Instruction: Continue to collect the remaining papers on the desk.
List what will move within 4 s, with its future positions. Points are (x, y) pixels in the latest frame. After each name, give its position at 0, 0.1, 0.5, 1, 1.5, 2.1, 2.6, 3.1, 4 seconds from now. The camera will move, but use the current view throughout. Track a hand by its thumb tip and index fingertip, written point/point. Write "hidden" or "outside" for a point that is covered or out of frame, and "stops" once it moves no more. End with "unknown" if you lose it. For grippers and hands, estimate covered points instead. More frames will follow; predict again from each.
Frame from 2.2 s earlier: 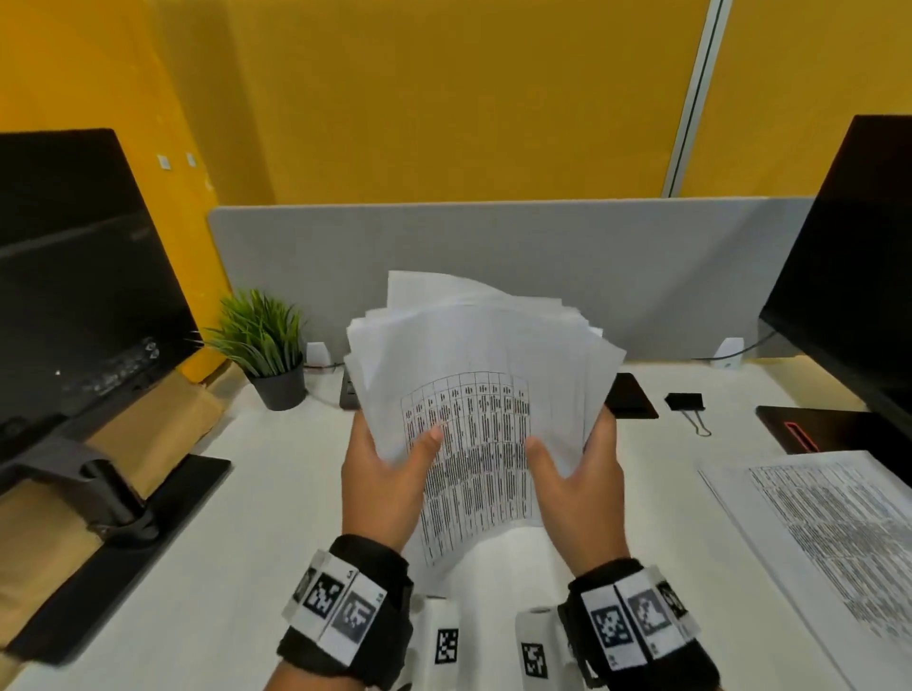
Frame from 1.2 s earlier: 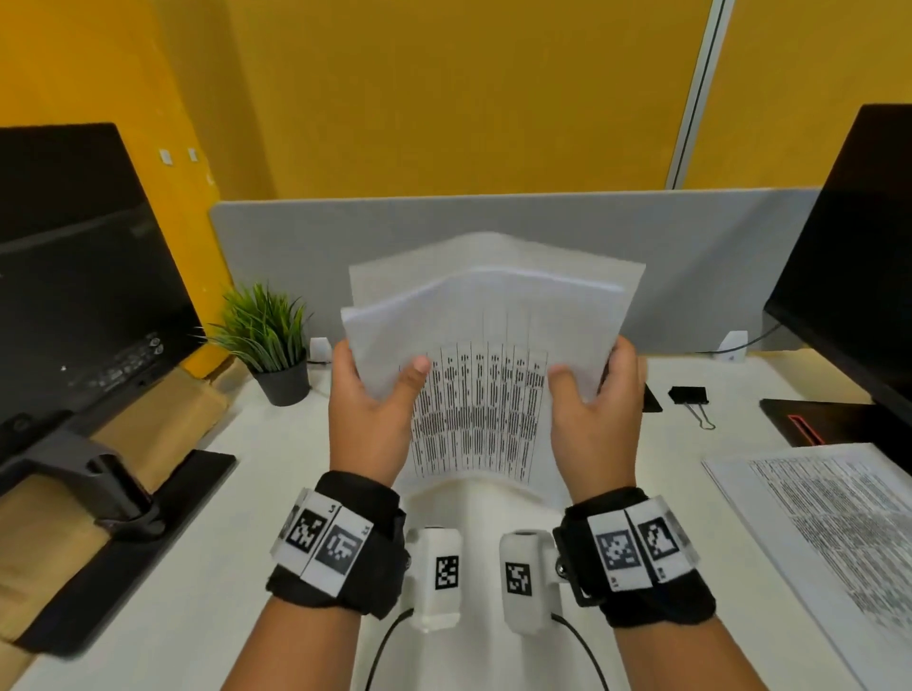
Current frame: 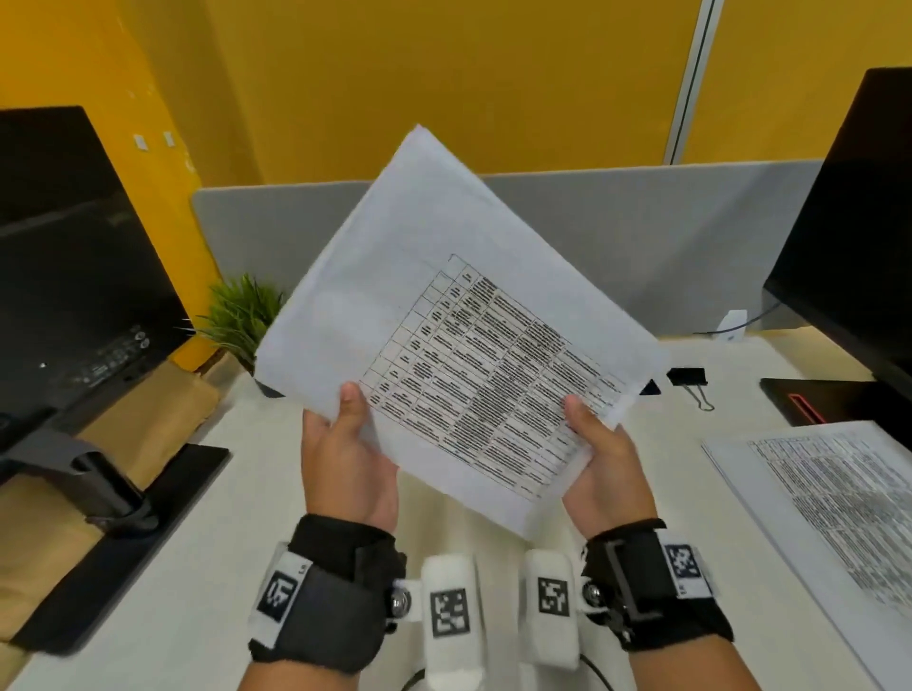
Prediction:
stack of printed papers: (456, 342) (494, 362) (504, 416) (496, 441) (481, 421) (478, 449) (507, 429) (497, 323) (473, 416)
left hand: (358, 383)/(339, 358) (355, 395)/(281, 384) (391, 421)/(357, 382) (385, 425)/(366, 403) (360, 422)/(342, 392) (378, 462)/(353, 430) (418, 391)/(409, 379) (431, 358)/(414, 357) (423, 452)/(405, 425)
right hand: (562, 398)/(558, 373) (590, 397)/(581, 368) (609, 410)/(608, 370) (602, 422)/(610, 399) (594, 437)/(594, 414) (584, 476)/(582, 443) (536, 376)/(537, 342) (581, 352)/(599, 318) (561, 452)/(562, 413)

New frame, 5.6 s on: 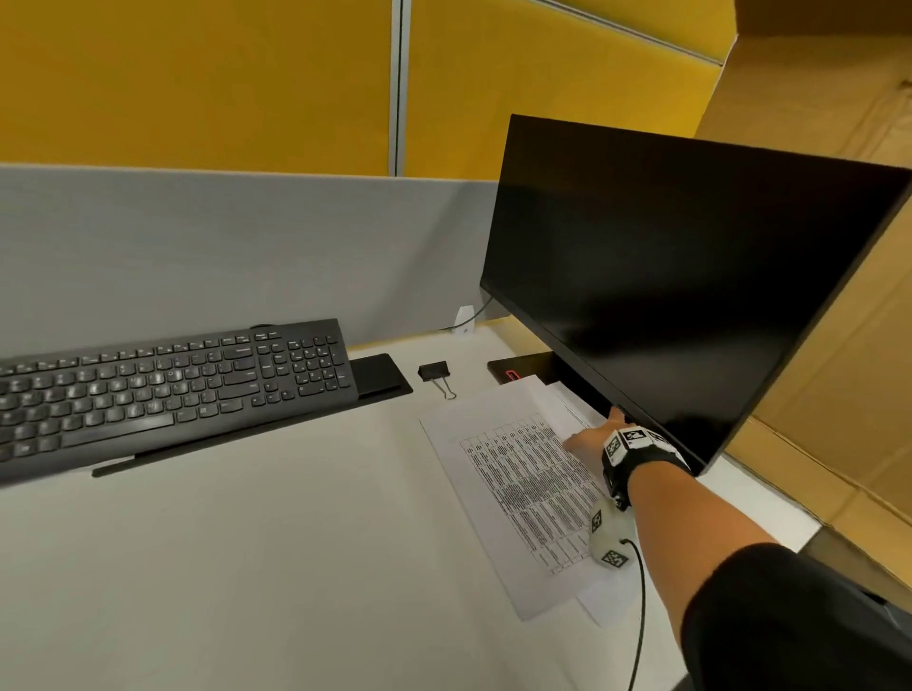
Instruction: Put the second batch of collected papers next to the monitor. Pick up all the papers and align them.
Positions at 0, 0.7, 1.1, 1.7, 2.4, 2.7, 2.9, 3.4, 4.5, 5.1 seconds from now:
stack of printed papers: hidden hidden (266, 374) (130, 392) (117, 456) (102, 472) (116, 467) (157, 483) (179, 504) (178, 496)

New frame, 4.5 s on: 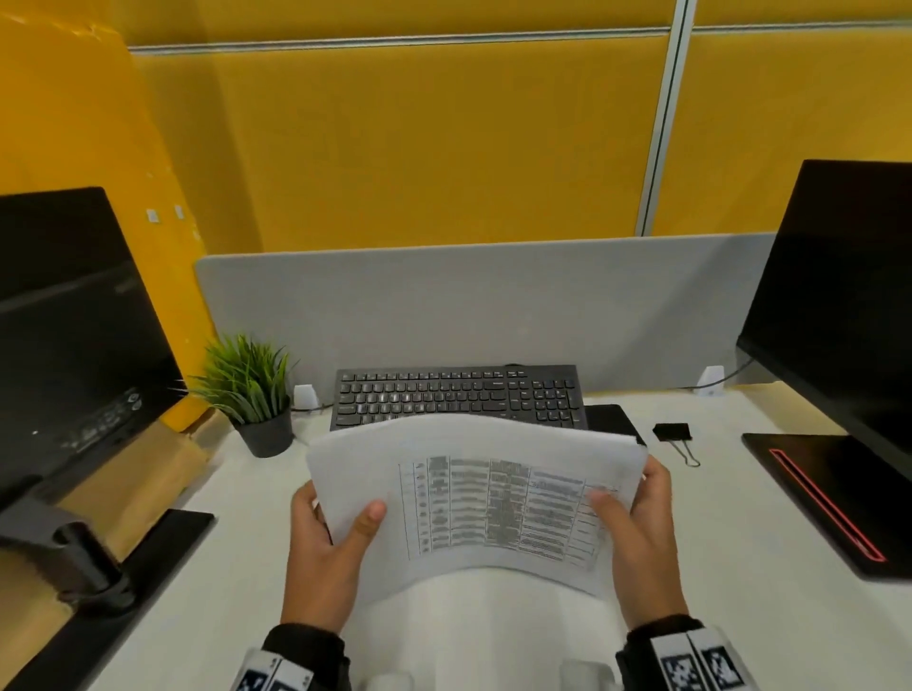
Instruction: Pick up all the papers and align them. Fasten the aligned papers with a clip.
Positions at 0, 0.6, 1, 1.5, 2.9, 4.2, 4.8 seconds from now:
stack of printed papers: (482, 499) (481, 492) (476, 467) (498, 485) (488, 448) (489, 458) (492, 464)
left hand: (387, 498)/(348, 472) (387, 482)/(366, 469) (365, 459)/(361, 441) (414, 430)/(309, 365) (428, 442)/(399, 419) (430, 454)/(418, 428) (428, 452)/(416, 430)
right hand: (587, 492)/(602, 456) (580, 485)/(593, 456) (574, 462)/(600, 428) (548, 439)/(560, 419) (549, 455)/(565, 427) (668, 479)/(667, 470) (663, 545)/(676, 506)

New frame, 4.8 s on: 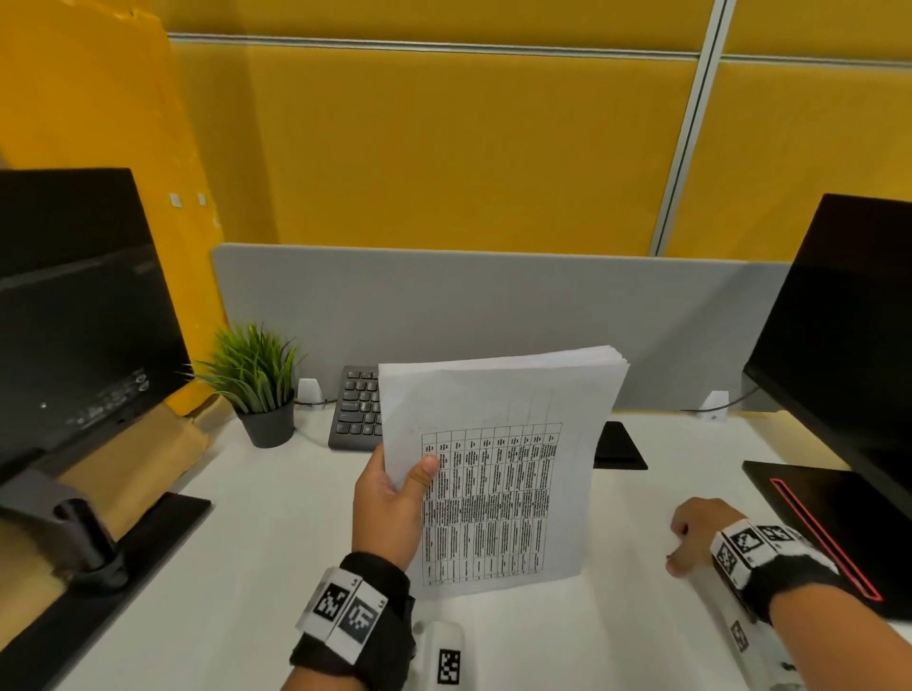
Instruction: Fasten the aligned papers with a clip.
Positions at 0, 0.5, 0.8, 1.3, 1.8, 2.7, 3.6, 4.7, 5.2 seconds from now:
stack of printed papers: (496, 473) (495, 467) (485, 461) (483, 447) (477, 457) (504, 456) (515, 475) (556, 500) (564, 506)
black binder clip: hidden (620, 477) (532, 453) (500, 459) (498, 479) (435, 557) (543, 391) (544, 373) (566, 370)
left hand: (433, 455)/(422, 432) (432, 452)/(419, 428) (434, 454)/(424, 433) (442, 459)/(429, 436) (435, 455)/(420, 432) (449, 457)/(439, 431) (468, 463)/(461, 439) (498, 467)/(493, 440) (525, 471)/(521, 439)
right hand: (659, 567)/(674, 529) (592, 485)/(595, 442) (489, 475)/(498, 437) (493, 474)/(485, 439) (526, 463)/(506, 450) (465, 522)/(442, 524) (577, 411)/(558, 369) (560, 332)/(523, 324) (525, 456)/(506, 362)

